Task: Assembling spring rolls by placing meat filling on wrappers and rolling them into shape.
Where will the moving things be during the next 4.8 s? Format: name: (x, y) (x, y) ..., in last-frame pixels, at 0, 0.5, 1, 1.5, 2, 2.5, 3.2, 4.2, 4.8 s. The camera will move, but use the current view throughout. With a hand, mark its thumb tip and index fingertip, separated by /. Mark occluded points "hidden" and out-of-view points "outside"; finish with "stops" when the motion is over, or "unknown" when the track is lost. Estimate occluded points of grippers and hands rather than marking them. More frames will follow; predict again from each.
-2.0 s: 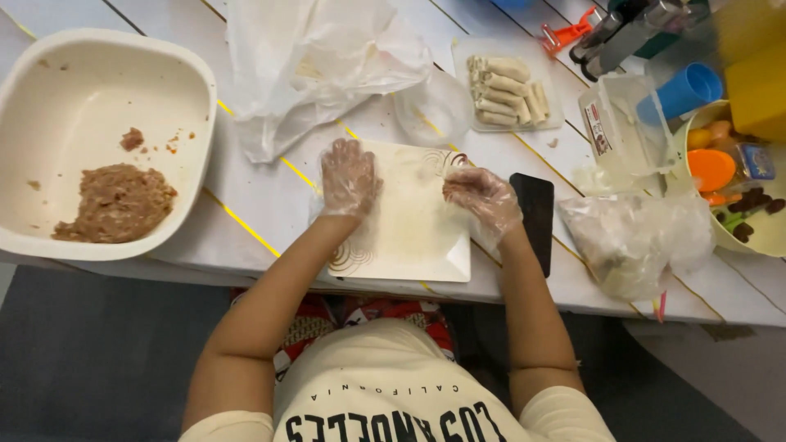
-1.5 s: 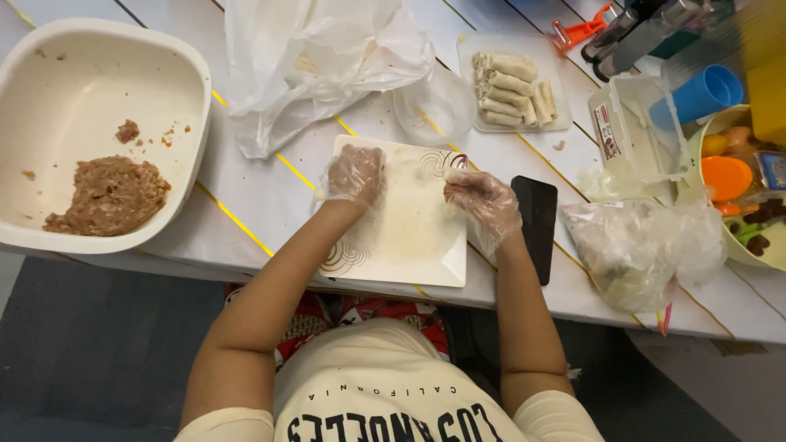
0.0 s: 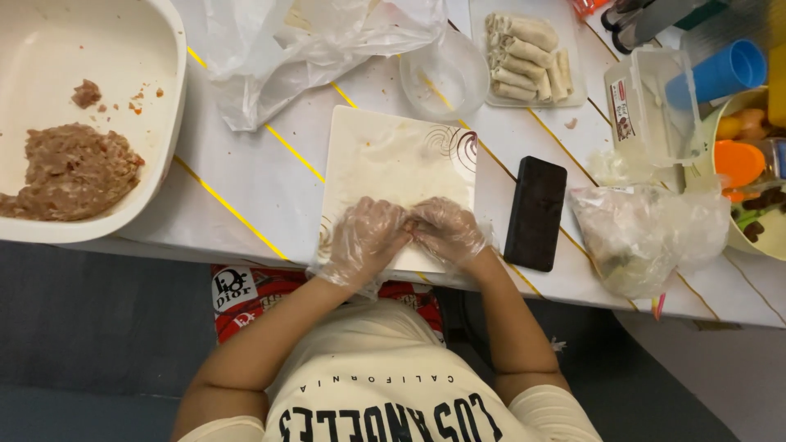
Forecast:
left hand: (407, 236)/(398, 222) (398, 229)/(392, 217) (405, 234)/(399, 230) (403, 228)/(398, 222) (404, 228)/(397, 225) (406, 227)/(405, 223) (403, 222)/(401, 218) (384, 214)/(393, 205) (387, 214)/(390, 213)

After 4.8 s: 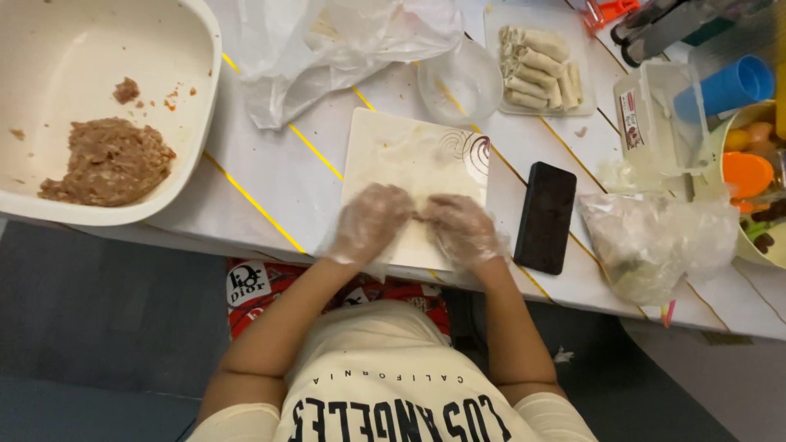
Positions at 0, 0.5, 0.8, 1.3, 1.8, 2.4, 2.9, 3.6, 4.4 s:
thin white spring roll wrapper: (415, 188) (417, 190) (426, 187) (424, 191) (426, 195) (433, 191) (422, 201) (431, 195) (432, 195)
left hand: (399, 211)/(403, 210) (332, 182)/(329, 165) (351, 185)/(353, 170) (401, 211)/(411, 199) (394, 217)/(403, 211) (389, 221)/(402, 208) (390, 221)/(401, 213) (452, 180)/(481, 167) (445, 170)/(451, 170)
right hand: (430, 220)/(427, 211) (358, 212)/(366, 195) (381, 203)/(384, 188) (431, 212)/(435, 176) (424, 201)/(408, 164) (441, 127)/(443, 110) (428, 204)/(405, 176) (505, 203)/(507, 185) (466, 210)/(478, 188)

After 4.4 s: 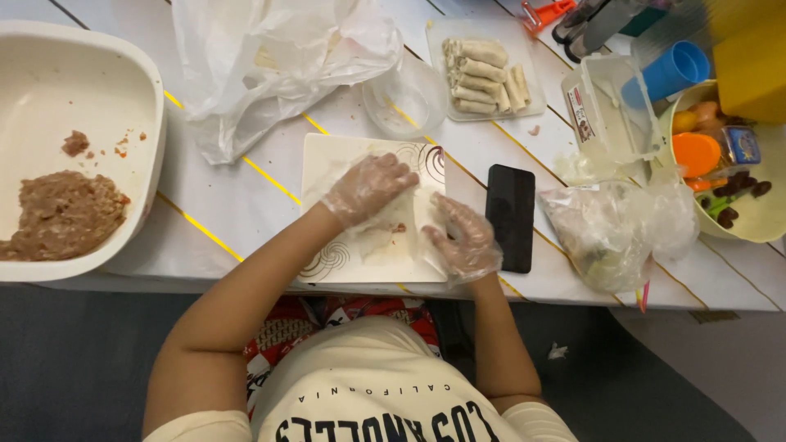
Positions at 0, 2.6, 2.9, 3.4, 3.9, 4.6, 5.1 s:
thin white spring roll wrapper: (393, 214) (385, 207) (384, 209) (380, 209) (379, 203) (383, 208) (385, 207)
left hand: (404, 189)/(409, 187) (359, 200)/(363, 173) (366, 235)/(373, 215) (361, 247)/(367, 246) (368, 224)/(363, 224) (373, 226)/(366, 229) (375, 223)/(368, 202)
right hand: (426, 225)/(434, 203) (422, 194)/(396, 168) (431, 230)/(403, 212) (408, 249)/(388, 235) (409, 241)/(397, 227) (400, 226)/(403, 220) (400, 216)/(413, 206)

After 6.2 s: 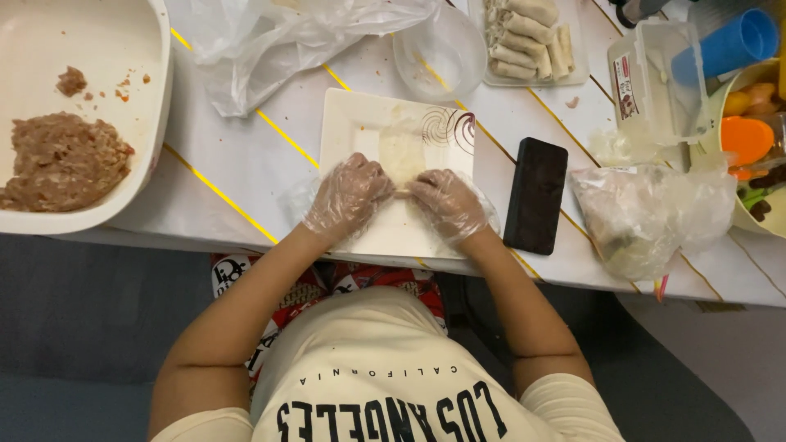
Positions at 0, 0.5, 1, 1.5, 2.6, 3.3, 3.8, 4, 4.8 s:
thin white spring roll wrapper: (402, 168) (401, 164) (401, 163) (401, 159) (404, 151) (400, 153) (403, 169) (405, 163) (405, 144)
left hand: (387, 196)/(379, 196) (391, 190)/(383, 193) (394, 189)/(388, 190) (392, 175)/(383, 179) (362, 135)/(370, 146) (390, 159)/(382, 161) (394, 170)/(387, 174) (401, 173)/(391, 176) (401, 154)/(387, 156)
right hand: (412, 199)/(409, 192) (411, 196)/(410, 190) (409, 193)/(408, 185) (414, 182)/(408, 173) (411, 156)/(410, 162) (402, 149)/(417, 165) (414, 186)/(410, 178) (401, 165)/(405, 172) (409, 157)/(411, 152)

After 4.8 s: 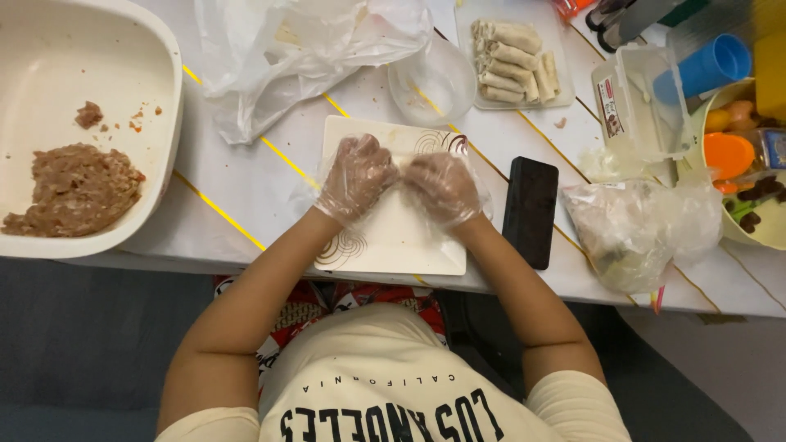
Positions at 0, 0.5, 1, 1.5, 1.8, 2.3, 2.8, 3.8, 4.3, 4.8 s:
thin white spring roll wrapper: (400, 168) (404, 166) (501, 93) (495, 67) (508, 49) (522, 43) (496, 25) hidden hidden hidden
left hand: (397, 177)/(384, 180) (396, 168)/(393, 168) (494, 116)/(505, 73) (480, 85)/(480, 59) (491, 70)/(489, 57) (500, 70)/(500, 41) (487, 60)/(488, 36) (465, 84)/(470, 46) (455, 67)/(452, 11) (452, 53)/(452, 37)
right hand: (405, 181)/(406, 176) (409, 184)/(410, 157) (503, 120)/(525, 79) (502, 103)/(511, 60) (505, 84)/(535, 42) (510, 60)/(539, 47) (505, 43)/(518, 22) (484, 48)/(489, 29) (465, 54)/(490, 14) (467, 59)/(492, 44)

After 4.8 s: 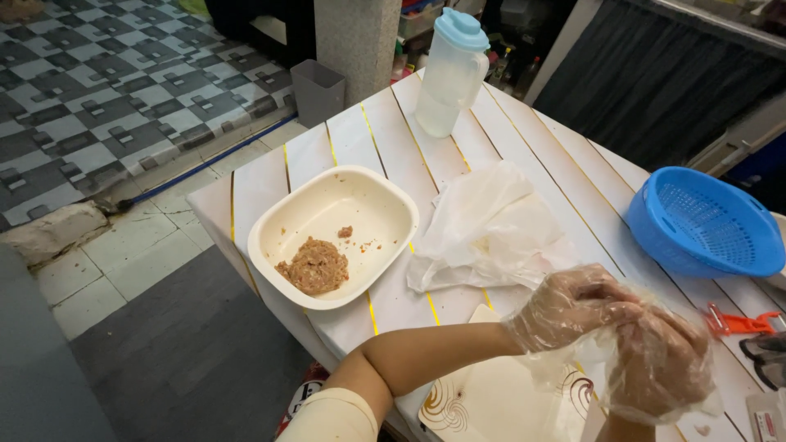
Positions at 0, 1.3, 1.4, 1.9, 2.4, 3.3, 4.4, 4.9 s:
thin white spring roll wrapper: hidden (640, 317) (643, 319) (637, 321) (639, 318) (641, 307) outside (721, 372)
left hand: (632, 311)/(632, 302) (629, 326)/(636, 304) (631, 322)/(640, 304) (644, 336)/(655, 300) (632, 330)/(636, 302) (628, 319)/(628, 291) (611, 282)/(617, 250) (602, 273)/(610, 250)
right hand: (634, 319)/(657, 318) (634, 339)/(657, 320) (637, 338)/(663, 315) (633, 342)/(664, 324) (642, 347)/(666, 324) (646, 326)/(673, 324) outside (743, 374)/(747, 366)

